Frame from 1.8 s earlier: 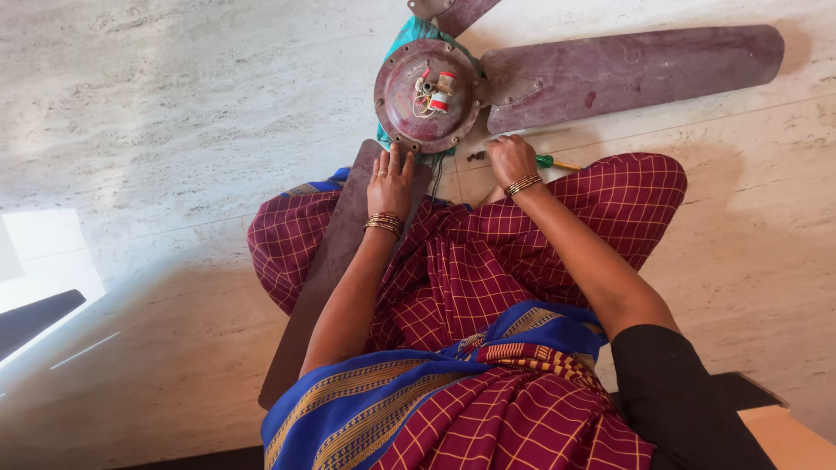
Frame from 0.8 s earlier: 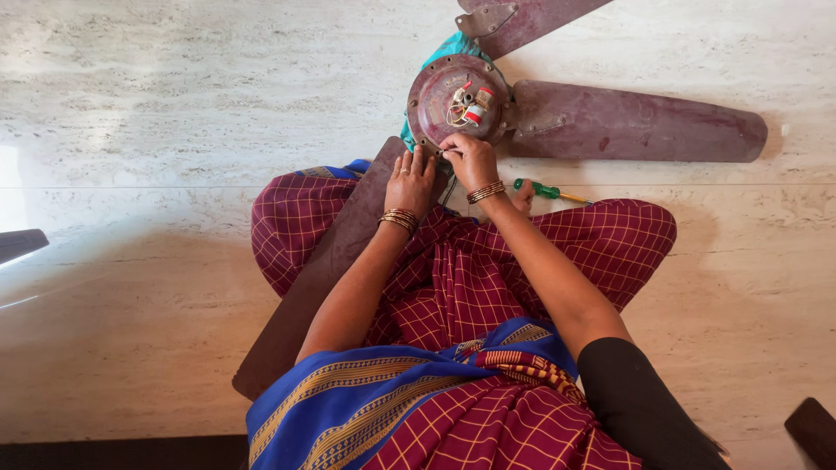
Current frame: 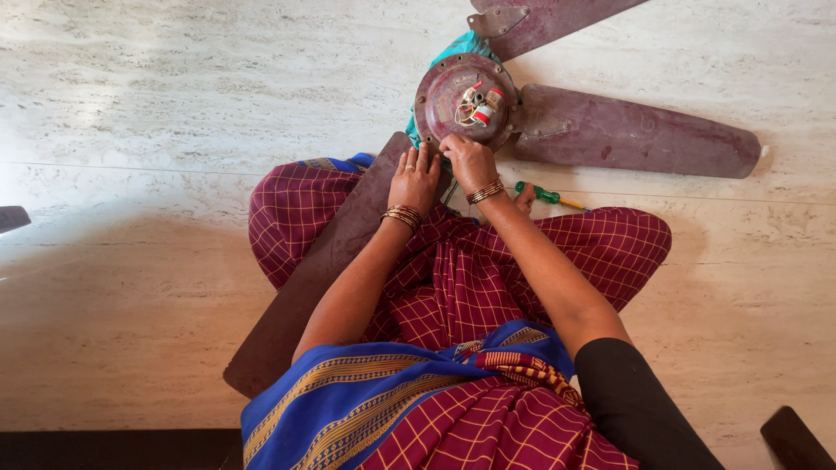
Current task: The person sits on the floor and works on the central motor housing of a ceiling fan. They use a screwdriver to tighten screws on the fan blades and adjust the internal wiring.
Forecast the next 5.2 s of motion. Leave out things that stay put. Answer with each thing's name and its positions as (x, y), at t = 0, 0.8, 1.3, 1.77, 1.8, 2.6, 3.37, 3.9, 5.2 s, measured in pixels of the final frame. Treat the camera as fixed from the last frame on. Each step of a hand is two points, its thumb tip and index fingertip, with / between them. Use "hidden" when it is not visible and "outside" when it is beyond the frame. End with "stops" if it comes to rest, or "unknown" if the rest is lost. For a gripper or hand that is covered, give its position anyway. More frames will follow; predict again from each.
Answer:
small metal screw: (441, 151) (445, 150) (442, 144) (440, 133) (440, 131) (439, 128) (437, 134) (435, 136) (436, 145)
left hand: (431, 174)/(436, 153) (432, 174)/(438, 153) (428, 170)/(436, 149) (420, 161)/(431, 139) (419, 160)/(431, 138) (422, 158)/(431, 137) (420, 164)/(429, 143) (419, 165)/(429, 144) (415, 174)/(419, 151)

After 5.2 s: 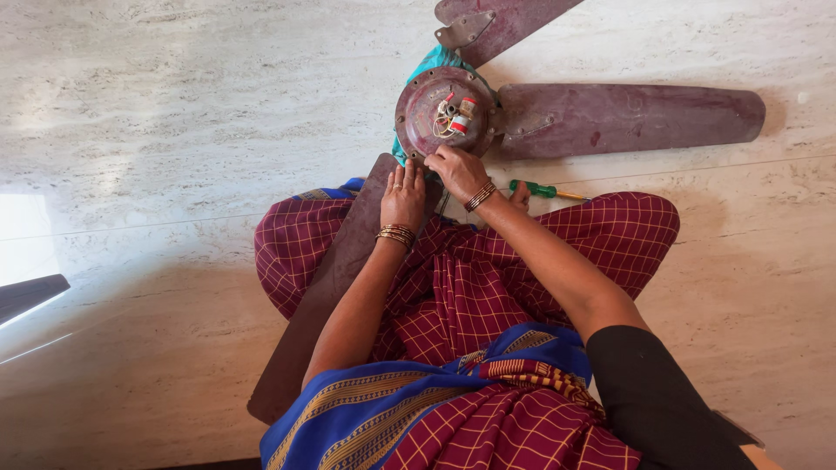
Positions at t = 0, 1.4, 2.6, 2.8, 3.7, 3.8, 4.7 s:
small metal screw: (427, 161) (429, 154) (425, 125) (424, 126) (422, 118) stops
left hand: (416, 190)/(416, 168) (417, 183)/(416, 161) (416, 158)/(413, 130) (414, 159)/(410, 132) (410, 150)/(408, 121) stops
right hand: (430, 167)/(431, 165) (434, 159)/(432, 153) (427, 130)/(429, 123) (421, 129)/(428, 123) (421, 121)/(422, 115) stops

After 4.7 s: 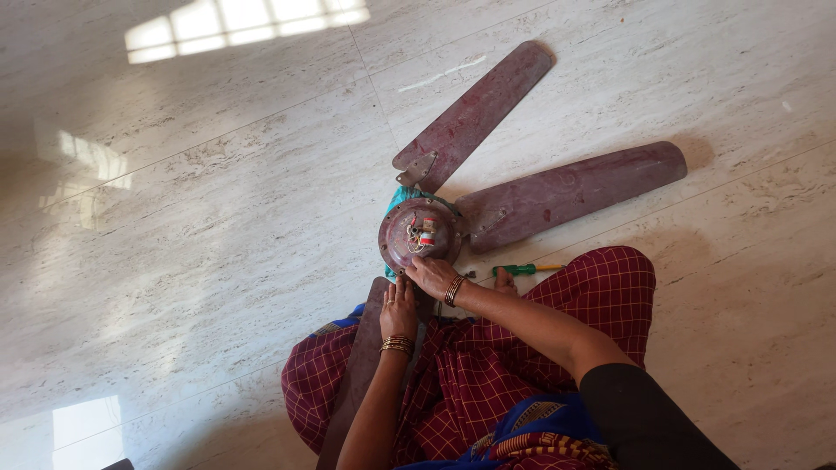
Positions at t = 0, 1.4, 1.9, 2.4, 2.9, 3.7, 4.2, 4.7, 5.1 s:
small metal screw: (406, 269) (420, 280) (420, 280) (420, 280) (420, 280) (420, 280) hidden hidden hidden
small metal screw: hidden hidden hidden hidden (475, 270) (458, 277) (428, 278) (410, 289) (403, 287)
left hand: (414, 301)/(407, 281) (421, 305)/(412, 285) (423, 310)/(413, 289) (419, 300)/(412, 281) (420, 300)/(413, 279) (425, 293)/(418, 274) (432, 310)/(422, 293) (424, 315)/(420, 298) (421, 311)/(417, 293)
right hand: (415, 276)/(416, 271) (491, 259)/(493, 256) (484, 278)/(482, 277) (484, 269)/(483, 269) (479, 274)/(477, 270) (461, 280)/(461, 279) (431, 281)/(429, 277) (412, 286)/(414, 285) (407, 285)/(409, 285)

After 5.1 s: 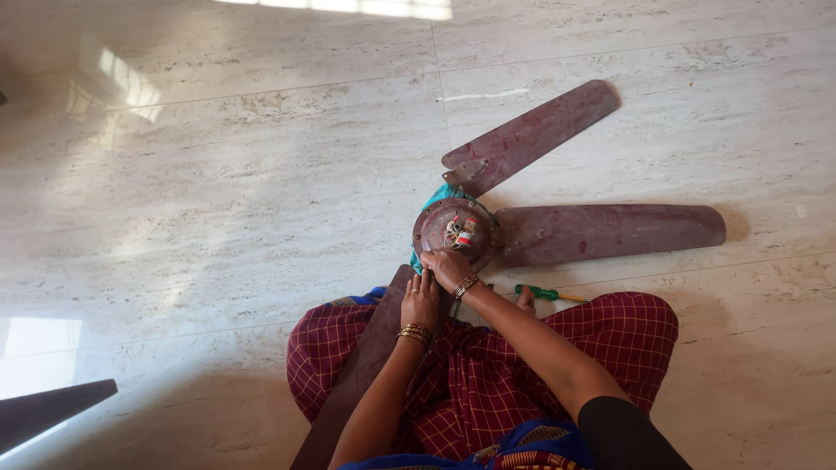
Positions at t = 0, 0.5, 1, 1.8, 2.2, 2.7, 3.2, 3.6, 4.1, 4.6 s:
small metal screw: (423, 262) (421, 256) (421, 250) (418, 246) (418, 244) (418, 240) stops
left hand: (432, 292)/(431, 274) (440, 291)/(431, 269) (435, 283)/(429, 265) stops
right hand: (427, 262)/(429, 263) (427, 263)/(429, 260) (422, 258)/(425, 257) (422, 251)/(424, 249) (422, 250)/(423, 247) (422, 247)/(425, 246) (420, 244)/(424, 244) (415, 241)/(423, 244) (419, 244)/(424, 242) (418, 247)/(424, 243)

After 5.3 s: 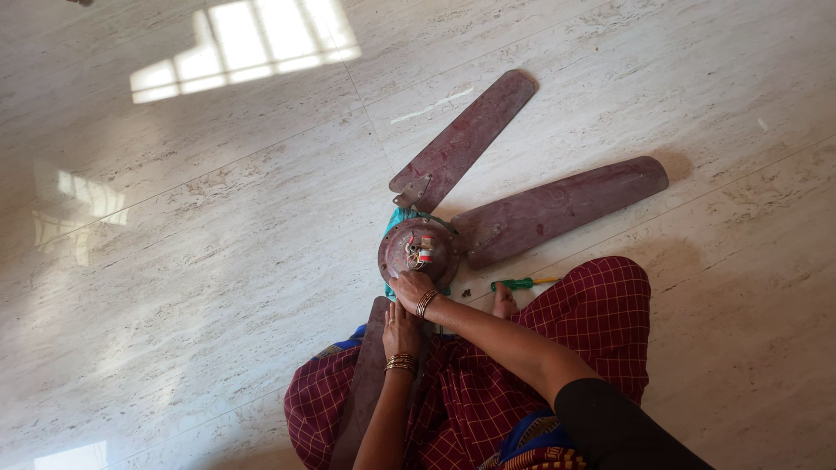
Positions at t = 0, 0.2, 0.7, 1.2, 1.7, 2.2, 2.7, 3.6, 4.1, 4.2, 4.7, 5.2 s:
small metal screw: (392, 282) (392, 282) (391, 283) (391, 283) (391, 283) (395, 291) (400, 300) (396, 300) (392, 294) (393, 292) (390, 288) (389, 287)
left hand: (419, 316)/(408, 295) (414, 317)/(407, 300) (415, 317)/(407, 306) (415, 316)/(408, 305) (419, 316)/(410, 304) (423, 322)/(413, 311) (420, 333)/(417, 323) (419, 334)/(415, 324) (416, 324)/(409, 312) stops
right hand: (397, 289)/(401, 286) (397, 289)/(400, 285) (395, 291)/(395, 285) (396, 287)/(399, 284) (397, 289)/(401, 286) (400, 295)/(403, 295) (406, 305)/(409, 302) (406, 309)/(404, 304) (400, 300)/(399, 296) (401, 300)/(401, 294) (399, 294)/(398, 290) (396, 295)/(397, 288)

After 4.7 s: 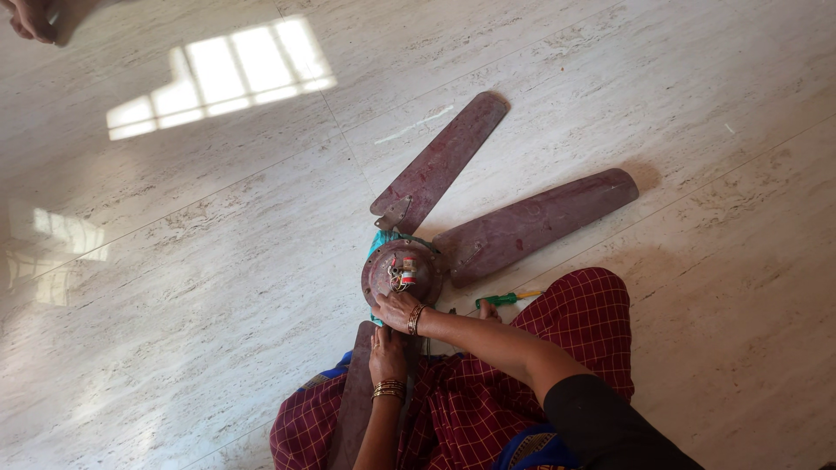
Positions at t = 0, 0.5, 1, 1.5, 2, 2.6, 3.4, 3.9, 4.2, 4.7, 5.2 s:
left hand: (402, 341)/(395, 330) (402, 340)/(391, 329) (399, 336)/(393, 329) (400, 340)/(397, 330) (401, 337)/(395, 327) (402, 341)/(395, 325) (399, 339)/(392, 321) (399, 340)/(392, 320) (398, 344)/(391, 325) (403, 355)/(396, 337) (408, 359)/(397, 339)
right hand: (385, 313)/(384, 309) (383, 314)/(384, 307) (381, 312)/(382, 307) (379, 312)/(381, 306) (381, 310)/(382, 305) (380, 308)/(383, 304) (400, 312)/(402, 309) (399, 311)/(402, 305) (405, 315)/(407, 309) (516, 304)/(516, 297) (516, 308)/(514, 298)

